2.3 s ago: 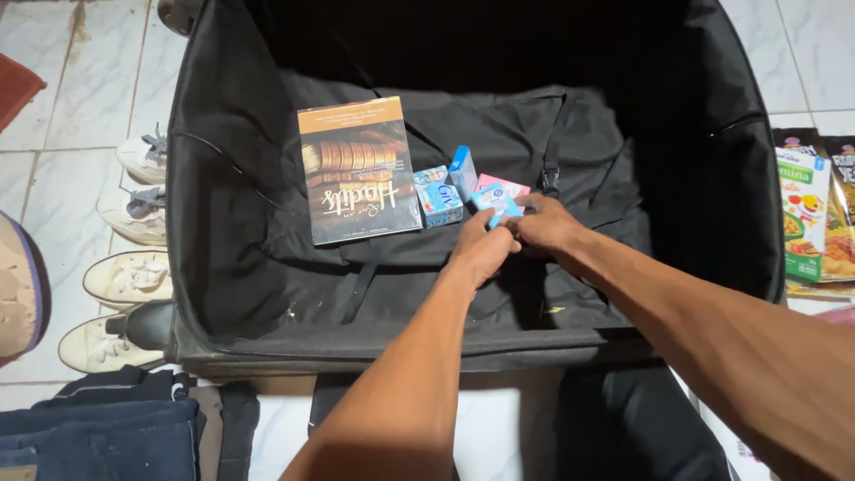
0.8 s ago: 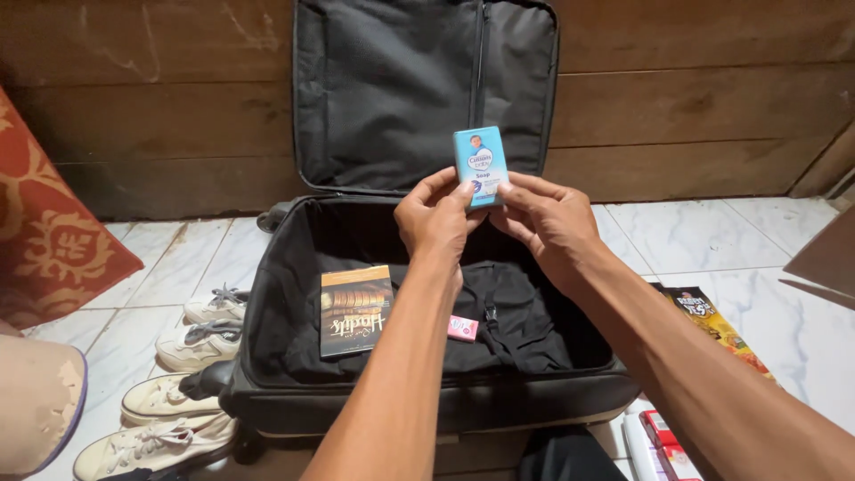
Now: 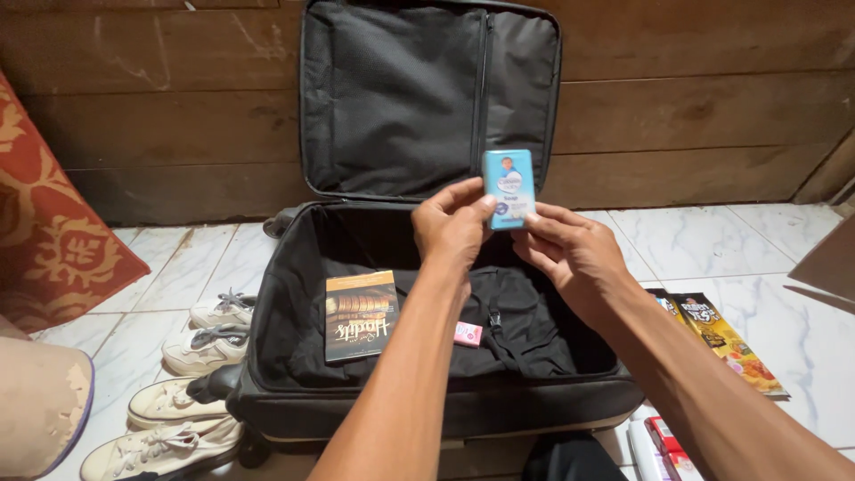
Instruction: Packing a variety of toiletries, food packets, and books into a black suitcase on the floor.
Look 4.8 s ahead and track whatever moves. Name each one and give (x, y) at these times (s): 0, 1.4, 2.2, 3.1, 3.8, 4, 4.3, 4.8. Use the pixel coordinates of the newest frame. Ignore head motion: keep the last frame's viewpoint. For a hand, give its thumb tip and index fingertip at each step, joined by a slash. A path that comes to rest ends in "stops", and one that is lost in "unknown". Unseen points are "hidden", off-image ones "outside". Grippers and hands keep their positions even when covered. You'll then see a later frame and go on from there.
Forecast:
turquoise Cussons baby soap: (509, 188) outside outside outside outside stops
left hand: (494, 197)/(489, 183) (644, 360)/(645, 346) (642, 358)/(639, 348) (637, 358)/(634, 349) (473, 320)/(475, 314) (433, 319)/(437, 316) (404, 320)/(405, 325) (404, 310)/(399, 308)
right hand: (536, 219)/(522, 206) outside outside outside (690, 326)/(693, 317) (551, 279)/(551, 266) (464, 313)/(464, 306) (432, 315)/(433, 296)

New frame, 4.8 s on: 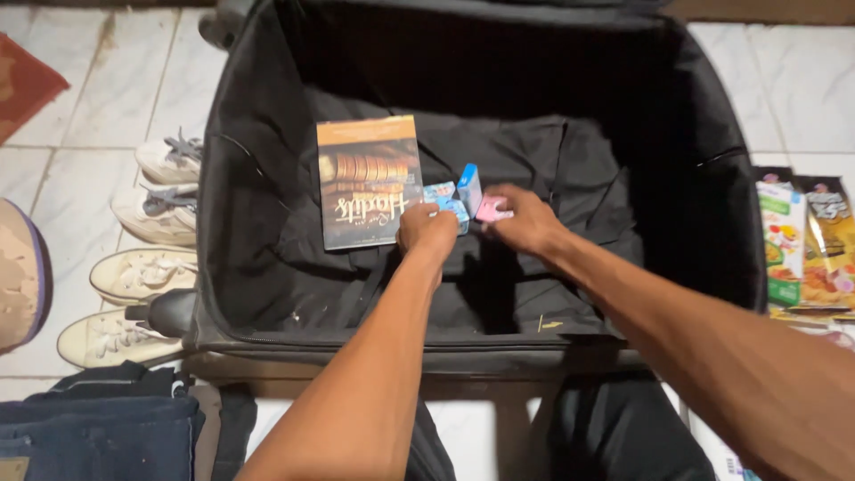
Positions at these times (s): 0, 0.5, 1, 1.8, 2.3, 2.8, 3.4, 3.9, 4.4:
blue and white soap box: (469, 188) (482, 201) (574, 157) (823, 356) (766, 478) (755, 476) (761, 480) outside outside
left hand: (449, 223)/(440, 214) (457, 223)/(458, 220) (591, 198)/(589, 193) outside (697, 404)/(688, 379) (675, 396)/(663, 382) (702, 414)/(695, 398) (713, 425)/(708, 401) outside
right hand: (489, 231)/(491, 197) (465, 193)/(478, 195) (620, 231)/(656, 243) outside outside outside outside outside outside

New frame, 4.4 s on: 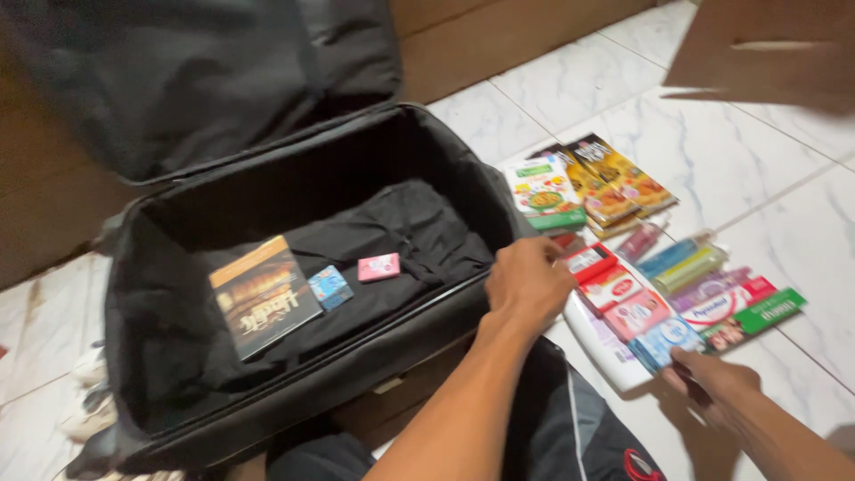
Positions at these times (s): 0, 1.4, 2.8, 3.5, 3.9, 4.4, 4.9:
blue and white soap box: (671, 341) (647, 344) stops
pink baby soap: (378, 267) (378, 267) (389, 162) (609, 234) (632, 267) (629, 288) (627, 291)
left hand: (552, 263)/(553, 249) (378, 178)/(381, 170) (382, 173)/(383, 168) (586, 232)/(584, 222) (613, 282)/(615, 281) (621, 297)/(619, 296) (617, 298)/(616, 296)
right hand: (677, 351)/(678, 361) (452, 147)/(458, 133) (392, 168)/(389, 167) (623, 221)/(632, 215) (648, 255)/(654, 257) (647, 281)/(653, 281) (646, 287)/(653, 288)

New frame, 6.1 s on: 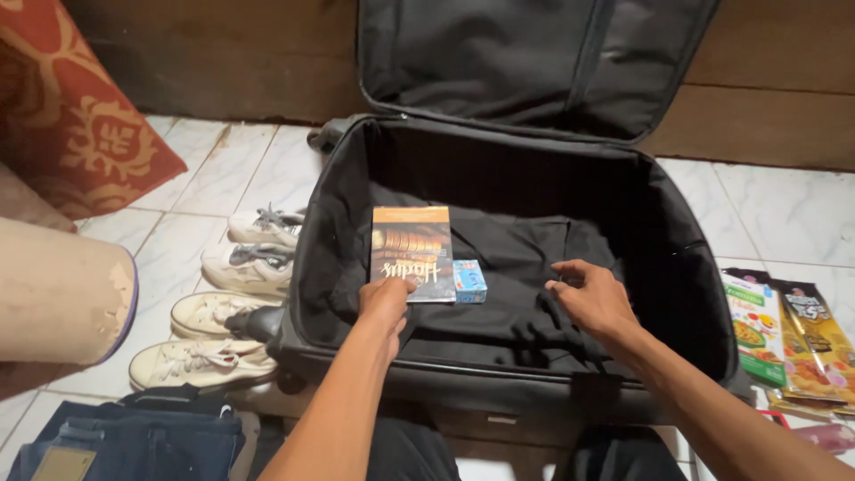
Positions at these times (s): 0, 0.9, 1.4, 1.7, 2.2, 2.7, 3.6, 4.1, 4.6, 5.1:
blue Giv soap: (469, 281) (472, 260) (542, 228) (667, 263) (840, 369) outside (850, 445) (845, 440) (833, 474) hidden
left hand: (413, 288)/(412, 289) (464, 263)/(462, 269) (531, 244)/(521, 239) (655, 282)/(641, 274) (818, 360)/(803, 347) (848, 393)/(821, 374) outside (850, 443)/(828, 436) (805, 347)/(793, 322) (498, 264)/(496, 255)
right hand: (553, 283)/(561, 266) (477, 262)/(481, 266) (560, 246)/(548, 243) (691, 296)/(679, 280) outside outside outside outside outside (716, 299)/(716, 279)

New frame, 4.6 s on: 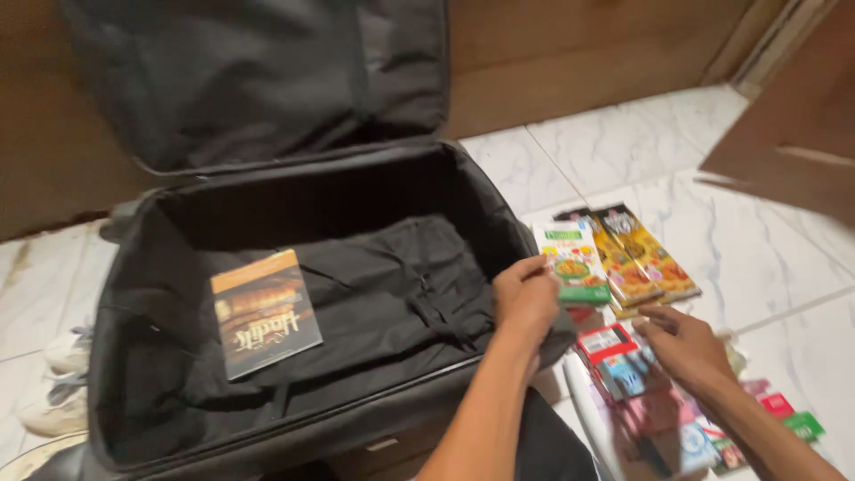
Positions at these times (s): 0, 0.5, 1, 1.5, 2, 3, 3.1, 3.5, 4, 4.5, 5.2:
brown Hadits book: (265, 313) (265, 313) (265, 313) (258, 292) (250, 254) (394, 220) (409, 227) (483, 262) (540, 281) (527, 292) (384, 280)
left hand: (553, 281)/(548, 261) (268, 311)/(272, 301) (189, 316)/(200, 323) (205, 305)/(202, 314) (189, 266)/(142, 242) (289, 227)/(313, 228) (324, 247)/(339, 237) (435, 287)/(432, 254) (504, 291)/(500, 255) (489, 308)/(485, 275) (340, 302)/(335, 287)
right hand: (639, 324)/(643, 313) (457, 272)/(459, 252) (272, 291)/(288, 277) (263, 300)/(271, 300) (249, 250)/(245, 238) (457, 267)/(444, 256) (470, 276)/(455, 265) (526, 314)/(529, 283) (585, 324)/(579, 298) (564, 326)/(558, 302) (412, 313)/(407, 287)

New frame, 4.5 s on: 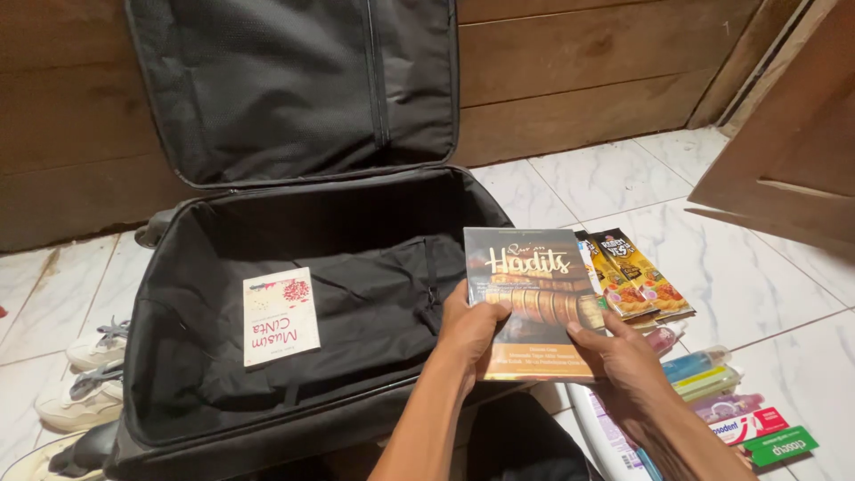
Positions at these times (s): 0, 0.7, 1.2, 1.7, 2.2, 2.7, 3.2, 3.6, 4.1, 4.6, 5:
brown Hadits book: (536, 303) (399, 290) (376, 287) (366, 306) stops
pink spray bottle: (661, 341) (661, 341) (661, 341) (661, 341) (661, 341) (661, 341) (661, 341) (665, 267) (690, 278) (653, 294) (639, 294)
left hand: (503, 305)/(499, 278) (365, 299)/(360, 287) (345, 309)/(333, 293) (406, 285)/(393, 280) (608, 274)/(602, 260) (647, 311)/(634, 303) (648, 300)/(632, 291) (666, 287)/(643, 271) (675, 301)/(666, 277) (618, 288)/(609, 270) (609, 289)/(592, 275)
right hand: (571, 324)/(566, 305) (430, 313)/(425, 292) (386, 291)/(385, 284) (426, 259)/(427, 252) (659, 288)/(654, 283) (644, 321)/(639, 334) (652, 322)/(652, 327) (662, 288)/(666, 280) (708, 257)/(718, 249) (666, 281)/(672, 271) (647, 284)/(649, 274)

